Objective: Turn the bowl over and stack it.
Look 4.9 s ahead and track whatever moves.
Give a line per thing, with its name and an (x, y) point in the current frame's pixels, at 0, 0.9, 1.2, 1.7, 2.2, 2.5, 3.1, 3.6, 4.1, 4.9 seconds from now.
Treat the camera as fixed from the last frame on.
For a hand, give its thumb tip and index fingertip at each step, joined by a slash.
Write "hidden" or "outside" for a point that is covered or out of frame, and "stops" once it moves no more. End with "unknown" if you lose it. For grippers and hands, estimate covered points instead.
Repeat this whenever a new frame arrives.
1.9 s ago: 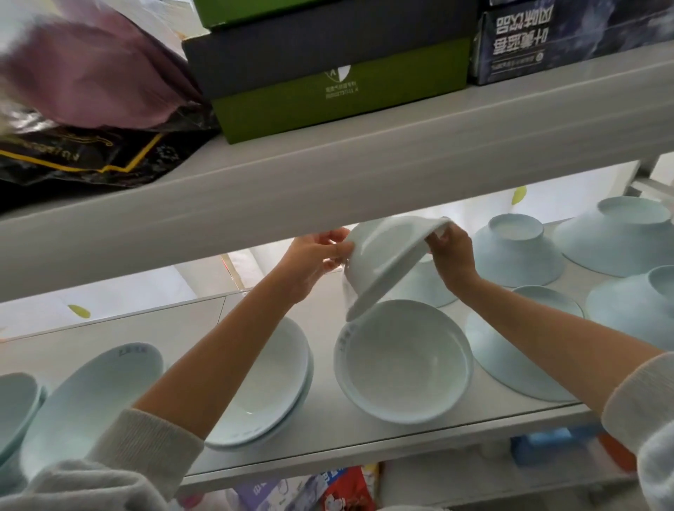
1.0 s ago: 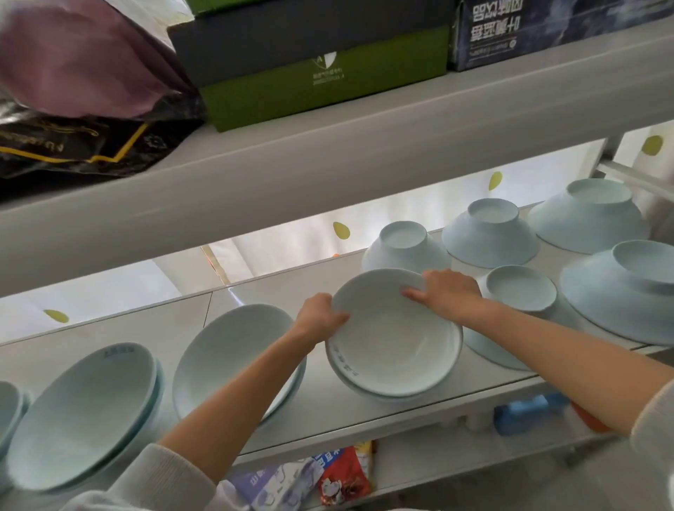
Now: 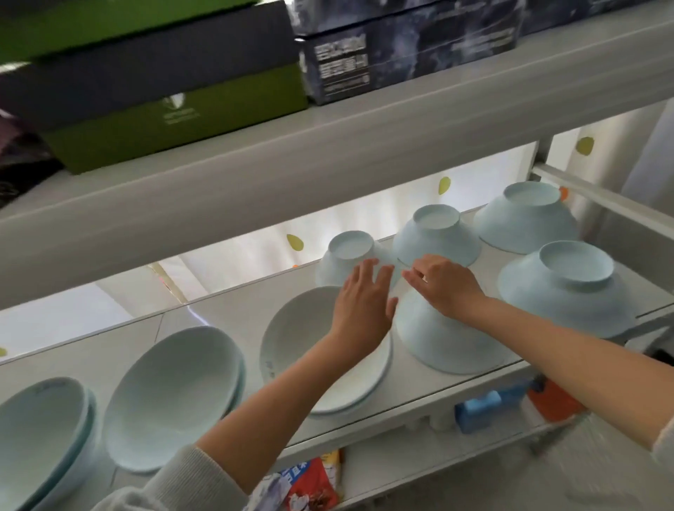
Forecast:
pale blue ceramic bowl: (448, 332) (502, 291) (494, 293) (476, 311) (458, 313) stops
pale blue ceramic bowl: (351, 256) (351, 256) (351, 256) (351, 256) (351, 256) (363, 263) (377, 263) (401, 234) (445, 221) (467, 283)
left hand: (394, 296)/(388, 265) (460, 282)/(461, 280) (456, 282)/(462, 284) (402, 257)/(431, 280) (385, 250)/(371, 248) (376, 267)/(366, 252) (365, 250)/(368, 253) (390, 221)/(387, 216) (418, 205)/(420, 200) (397, 240)/(424, 271)
right hand: (404, 269)/(420, 281) (526, 228)/(486, 239) (517, 205)/(478, 249) (467, 243)/(489, 268) (466, 248)/(473, 266) (464, 250)/(484, 276) (465, 251)/(487, 274) (456, 250)/(457, 234) (471, 185)/(468, 196) (469, 245)/(490, 254)

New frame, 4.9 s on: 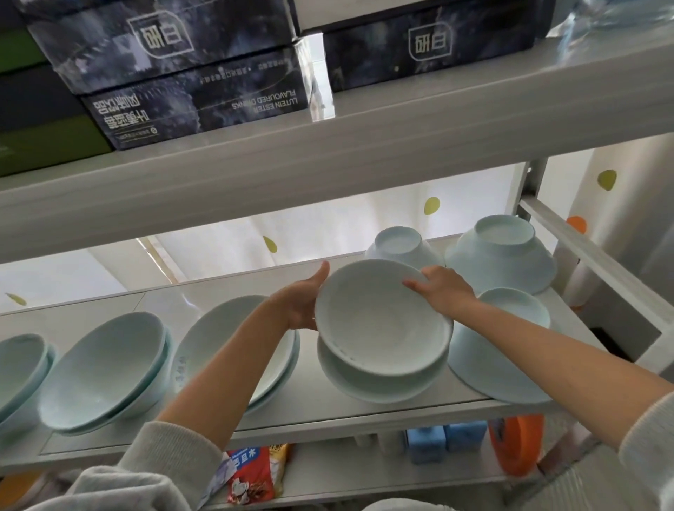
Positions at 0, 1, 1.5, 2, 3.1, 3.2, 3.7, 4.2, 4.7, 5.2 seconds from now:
pale blue ceramic bowl: (382, 317) (389, 335) stops
pale blue ceramic bowl: (505, 342) (505, 342) (505, 342) (559, 346) (561, 310) (561, 312) (562, 366) stops
pale blue ceramic bowl: (401, 247) (401, 247) (401, 247) (401, 247) (401, 247) (401, 247) (416, 260) (416, 266) (431, 235) (563, 218)
left hand: (326, 262)/(352, 297) (360, 293)/(353, 267) (490, 356)/(509, 310) (512, 342)/(508, 338) (481, 272)/(481, 285) (486, 280)/(477, 290) (425, 255)/(416, 237) (403, 257)/(405, 254) (405, 230)/(408, 228) (493, 224)/(491, 215)
right hand: (403, 278)/(423, 291) (440, 255)/(467, 283) (525, 319)/(526, 318) (564, 322)/(543, 293) (594, 299)/(585, 315) (595, 296)/(586, 310) (579, 293)/(583, 294) (564, 292)/(572, 276) (559, 283)/(573, 255) (560, 225)/(594, 186)

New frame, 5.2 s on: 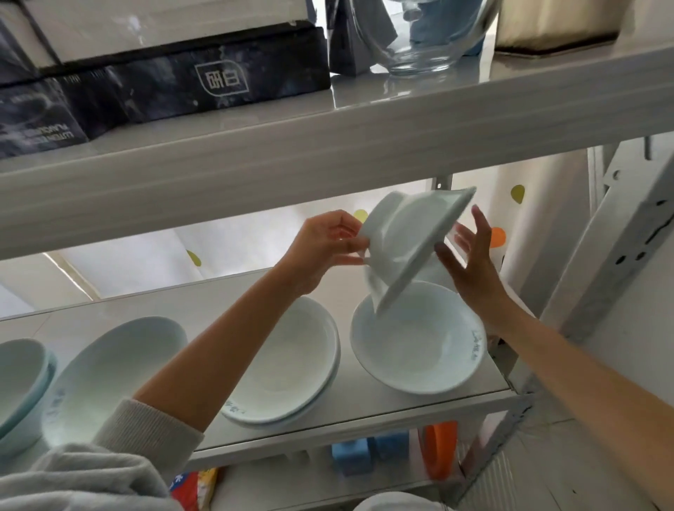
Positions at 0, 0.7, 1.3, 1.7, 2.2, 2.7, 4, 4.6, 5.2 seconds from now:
pale blue ceramic bowl: (418, 339) (418, 339) (418, 339) (418, 339) (418, 339) (418, 339) (418, 339) (412, 367) (407, 394)
pale blue ceramic bowl: (413, 242) (421, 310) (419, 329) (421, 329) (421, 329) (421, 329) (421, 329) (421, 329) (405, 383)
pale blue ceramic bowl: (414, 257) (414, 257) (414, 257) (414, 257) (413, 253) (394, 254) (401, 250) (409, 315) (415, 320)
left hand: (368, 244)/(363, 237) (355, 304)/(375, 304) (349, 297)/(352, 306) (396, 264)/(414, 250) (395, 266)/(399, 263) (380, 254)/(381, 250) (360, 200)/(370, 206) (362, 266)/(375, 267) (372, 270)/(374, 270)
right hand: (434, 244)/(465, 207) (467, 279)/(468, 286) (462, 294)/(469, 304) (462, 291)/(458, 283) (463, 293)/(463, 289) (461, 291)/(463, 291) (452, 196)/(472, 217) (460, 284)/(483, 291) (453, 302)/(489, 290)

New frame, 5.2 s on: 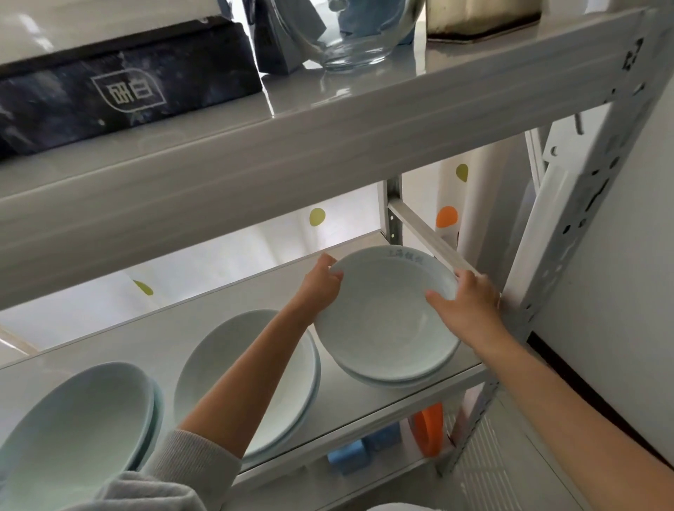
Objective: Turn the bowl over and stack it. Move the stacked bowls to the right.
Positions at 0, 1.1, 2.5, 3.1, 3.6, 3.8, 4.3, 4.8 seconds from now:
pale blue ceramic bowl: (74, 432) (74, 432) (74, 432) (74, 432) (74, 432) (67, 450) (159, 367) (237, 300)
pale blue ceramic bowl: (154, 427) (154, 427) (154, 427) (154, 427) (154, 427) outside (85, 464) (198, 353)
pale blue ceramic bowl: (301, 421) (301, 421) (328, 434) (399, 401) (363, 395) stops
pale blue ceramic bowl: (253, 381) (253, 381) (318, 365) (386, 334) stops
pale blue ceramic bowl: (392, 387) (353, 311) (348, 275) stops
pale blue ceramic bowl: (390, 381) (351, 303) (347, 264) stops
pale blue ceramic bowl: (388, 312) (354, 256) (342, 231) stops
left hand: (338, 270)/(340, 269) (291, 250)/(293, 275) (270, 299)/(289, 338) (256, 325)/(271, 326) (27, 485)/outside (21, 488)/(22, 483) (114, 391)/(124, 386) (174, 308)/(192, 312)
right hand: (421, 289)/(453, 270) (377, 280)/(378, 278) (388, 318)/(366, 357) (450, 372)/(422, 373) (177, 446)/(184, 443) (101, 454)/(126, 443) (185, 378)/(200, 370) (255, 317)/(267, 310)

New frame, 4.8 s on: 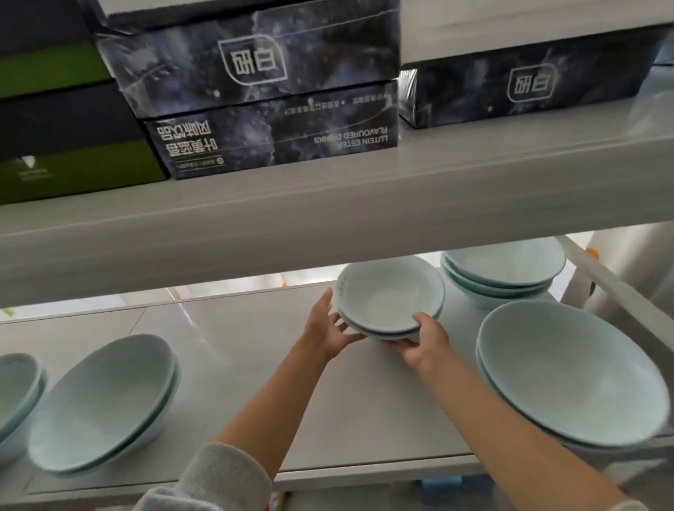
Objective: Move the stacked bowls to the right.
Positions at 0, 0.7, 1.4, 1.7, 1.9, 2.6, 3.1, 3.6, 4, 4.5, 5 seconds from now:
pale blue ceramic bowl: (389, 294) (395, 280) stops
pale blue ceramic bowl: (386, 335) (364, 319) stops
stack of two pale blue bowls: (103, 405) (103, 405) (126, 401) (210, 401) (292, 402) (401, 402) (407, 388) stops
stack of two pale blue bowls: (19, 400) (19, 400) (19, 400) (19, 400) (19, 400) (19, 400) (19, 400) (19, 400) (19, 400) outside (42, 399)
left hand: (337, 288)/(345, 296) (197, 324)/(196, 312) (84, 377)/(91, 390) (167, 362)/(176, 375) (251, 353)/(259, 365) (363, 343)/(375, 346) (372, 329)/(386, 330) (244, 348)/(268, 355) (62, 414)/(104, 412) outside outside
right hand: (406, 315)/(410, 311) (288, 349)/(312, 354) (125, 418)/(155, 403) (217, 428)/(240, 413) (307, 435)/(323, 422) (424, 441)/(443, 426) (411, 422)/(440, 409) (263, 455)/(317, 410) (106, 437)/(163, 413) outside/(28, 416) outside/(25, 412)

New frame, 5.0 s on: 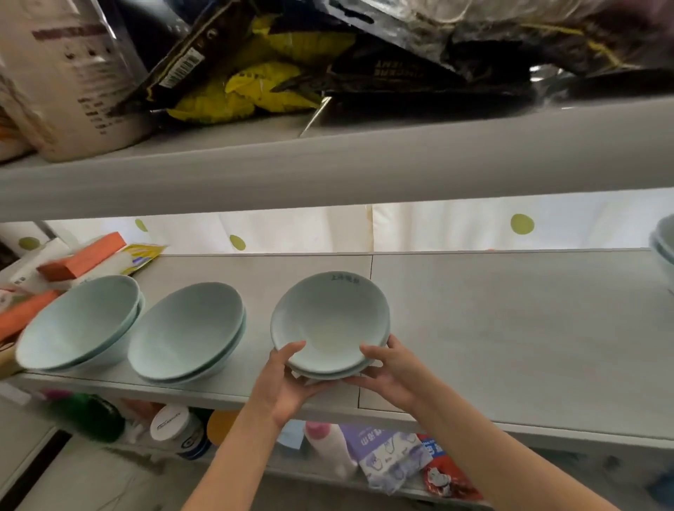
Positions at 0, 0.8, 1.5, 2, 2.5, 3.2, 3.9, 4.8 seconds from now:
stack of two pale blue bowls: (331, 325) (581, 282) (597, 264) stops
stack of two pale blue bowls: (186, 332) (186, 332) (186, 332) (186, 332) (186, 332) (246, 319) (494, 343) (606, 349)
left hand: (313, 345)/(311, 337) (558, 277)/(548, 283) (514, 270)/(498, 280) (312, 338)/(304, 342) (169, 356)/(182, 365) (236, 358)/(219, 335) (494, 398)/(461, 349) (607, 402)/(568, 350)
right hand: (355, 352)/(357, 333) (616, 309)/(610, 293) (580, 315)/(562, 308) (378, 341)/(387, 326) (217, 339)/(248, 324) (257, 330)/(268, 316) (553, 392)/(557, 369) outside

